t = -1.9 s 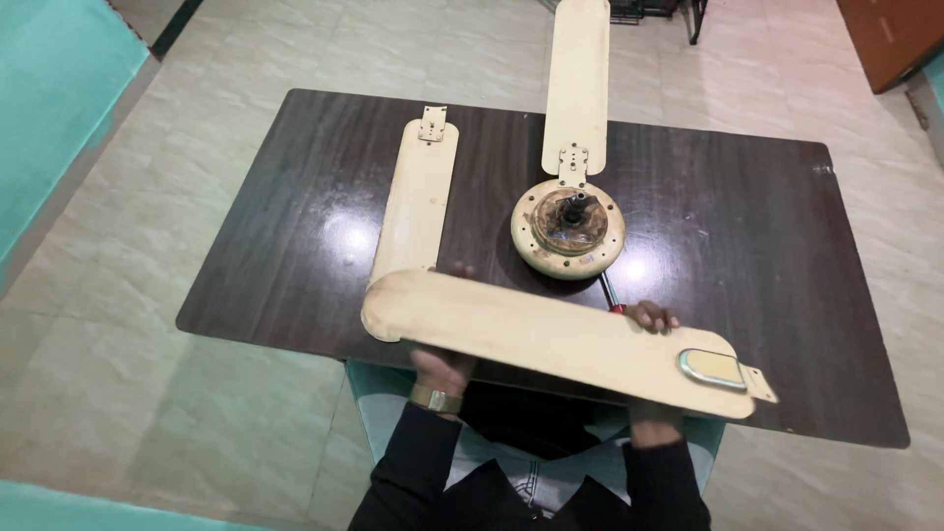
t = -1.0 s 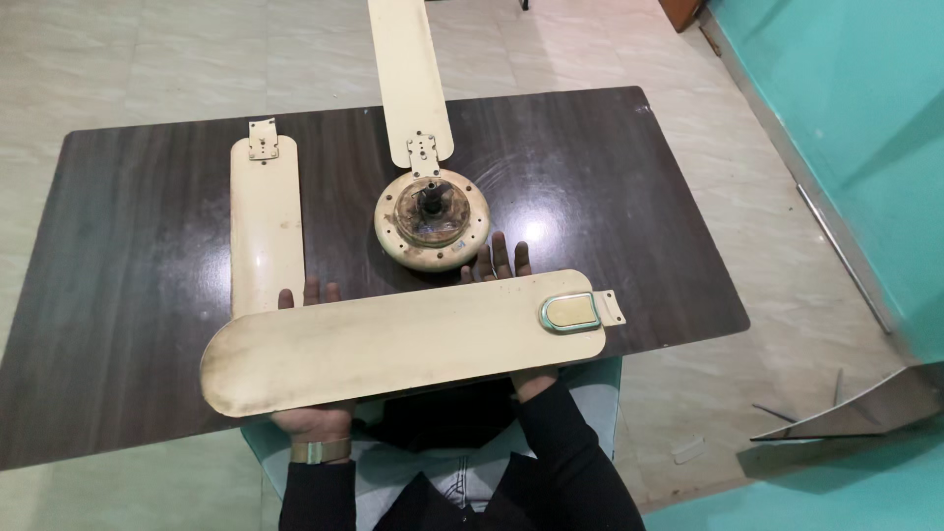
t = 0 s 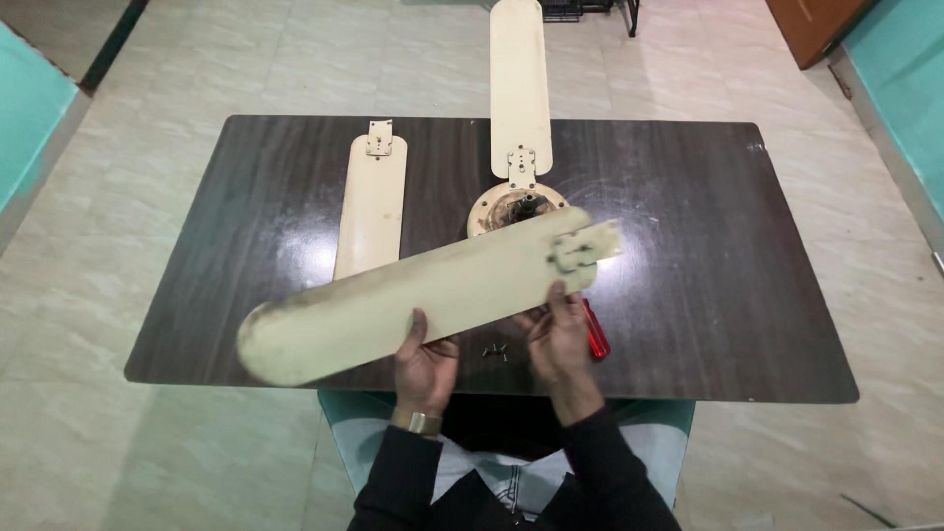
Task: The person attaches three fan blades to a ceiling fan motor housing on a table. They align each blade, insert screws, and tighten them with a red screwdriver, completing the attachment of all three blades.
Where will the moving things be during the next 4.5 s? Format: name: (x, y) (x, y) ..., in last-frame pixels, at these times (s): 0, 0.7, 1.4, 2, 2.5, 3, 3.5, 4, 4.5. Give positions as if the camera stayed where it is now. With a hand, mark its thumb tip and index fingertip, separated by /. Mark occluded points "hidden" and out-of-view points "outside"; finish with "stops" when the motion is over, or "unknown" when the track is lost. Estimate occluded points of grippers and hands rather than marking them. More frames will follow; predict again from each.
cream fan blade: (428, 298) (346, 338) (340, 325) stops
small metal screw: hidden (506, 356) (506, 356) (510, 357) (559, 327) (527, 265) (485, 249) hidden hidden
left hand: (418, 314)/(418, 301) (402, 316)/(398, 298) stops
right hand: (561, 282)/(547, 267) (527, 317)/(529, 303) (502, 361)/(510, 343) (514, 359)/(515, 355) (568, 319)/(559, 325) (535, 259)/(532, 253) (489, 257)/(486, 247) (479, 251)/(488, 239) (481, 253)/(488, 242)

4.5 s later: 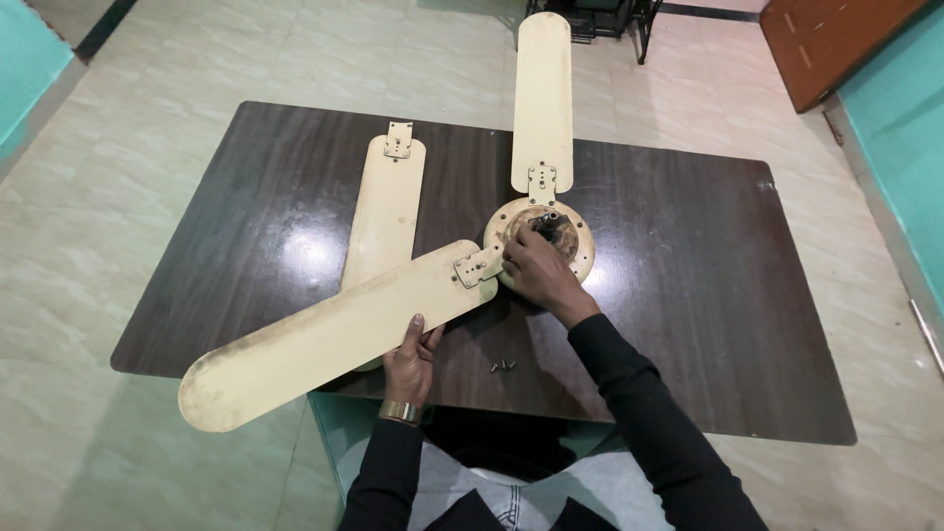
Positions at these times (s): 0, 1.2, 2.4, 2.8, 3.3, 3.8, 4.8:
small metal screw: (513, 364) (513, 364) (527, 260) (495, 245) hidden hidden hidden
right hand: (502, 266)/(510, 256) (504, 266)/(511, 252) (533, 272)/(528, 262) (503, 249)/(495, 239) (496, 247)/(495, 243) (489, 245)/(499, 242) (497, 246)/(504, 242)

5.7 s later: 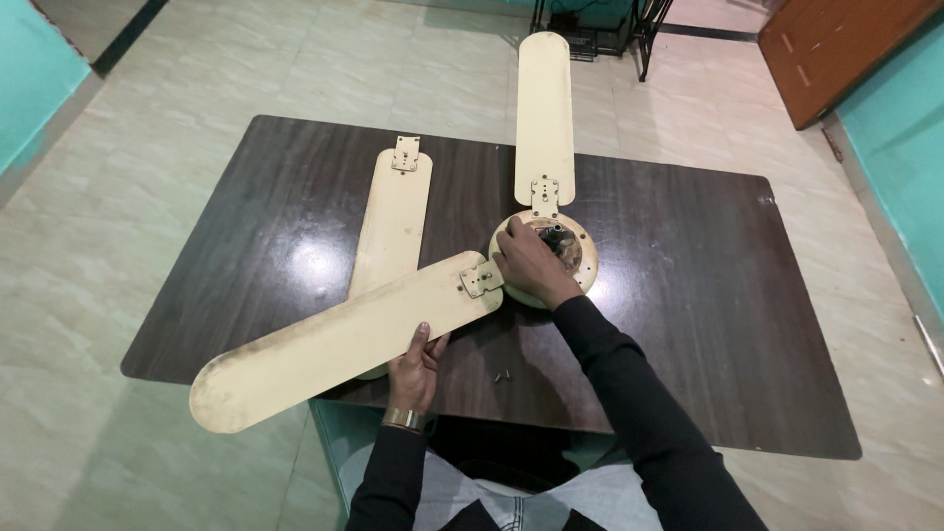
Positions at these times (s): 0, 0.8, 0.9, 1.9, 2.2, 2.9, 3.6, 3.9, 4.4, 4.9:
cream fan blade: (354, 338) (354, 340) (355, 340) (357, 338) (359, 338) (365, 334) (378, 330) (374, 330) (379, 330) (386, 333)
cream fan blade: (391, 245) (391, 245) (391, 245) (391, 245) (391, 245) (391, 245) (395, 246) (387, 223) (333, 199) (481, 289)
left hand: (423, 327)/(420, 315) (423, 328)/(420, 315) (423, 328)/(420, 315) (423, 329)/(421, 315) (419, 329)/(420, 314) (394, 306)/(399, 299) (398, 276)/(350, 250) (390, 241)/(362, 232) (347, 210)/(331, 217) (519, 306)/(499, 293)
right hand: (493, 255)/(502, 248) (493, 254)/(504, 247) (491, 253)/(503, 249) (495, 255)/(507, 247) (502, 259)/(506, 255) (503, 259)/(506, 254) (410, 354)/(422, 280) (425, 354)/(420, 301) (424, 366)/(424, 309) (630, 305)/(641, 291)

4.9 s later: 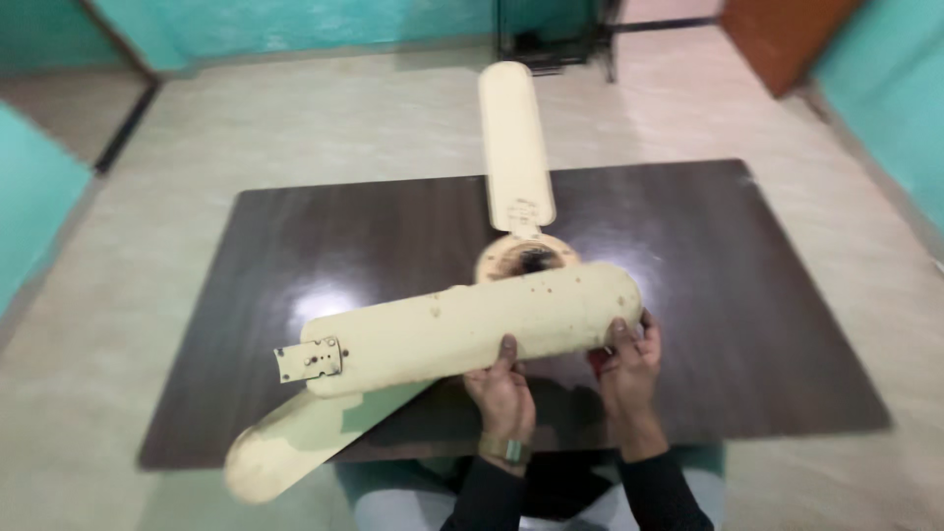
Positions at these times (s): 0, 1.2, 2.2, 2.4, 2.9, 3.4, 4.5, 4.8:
cream fan blade: (347, 416) (347, 416) (347, 416) (347, 416) (364, 383) stops
cream fan blade: (469, 327) (685, 293) (650, 304) stops
red screwdriver: (597, 358) (597, 358) (614, 370) (623, 365) (536, 265) (522, 265) (508, 260) (501, 260)
left hand: (509, 339)/(488, 328) (640, 384)/(626, 360) (513, 405)/(512, 395) (513, 402)/(504, 386) (457, 364)/(445, 329) (438, 372)/(443, 329) stops
right hand: (620, 323)/(631, 306) (663, 396)/(716, 353) (624, 390)/(636, 373) (633, 375)/(652, 356) (542, 261)/(556, 232) (520, 262)/(530, 236) (494, 264)/(506, 232) (493, 273)/(499, 242)

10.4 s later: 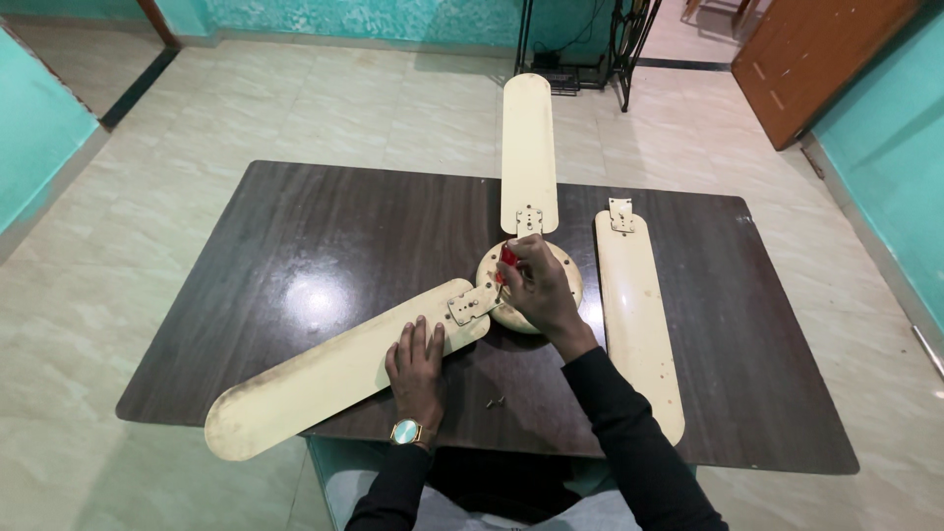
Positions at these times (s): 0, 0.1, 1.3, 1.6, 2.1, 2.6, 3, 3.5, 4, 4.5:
red screwdriver: (504, 267) (508, 261) (508, 259) (505, 260) (505, 262) (506, 263) (506, 259) (513, 260) (512, 246) (505, 246)
left hand: (428, 359)/(438, 322) (431, 359)/(438, 323) (430, 355)/(440, 324) (431, 359)/(442, 329) (434, 358)/(445, 335) stops
right hand: (499, 265)/(509, 244) (491, 266)/(510, 246) (498, 263)/(514, 241) (498, 263)/(514, 242) (503, 263)/(517, 242) (506, 261)/(515, 240) (493, 261)/(514, 238) (495, 263)/(525, 239) (508, 254)/(527, 223) (500, 254)/(516, 222)

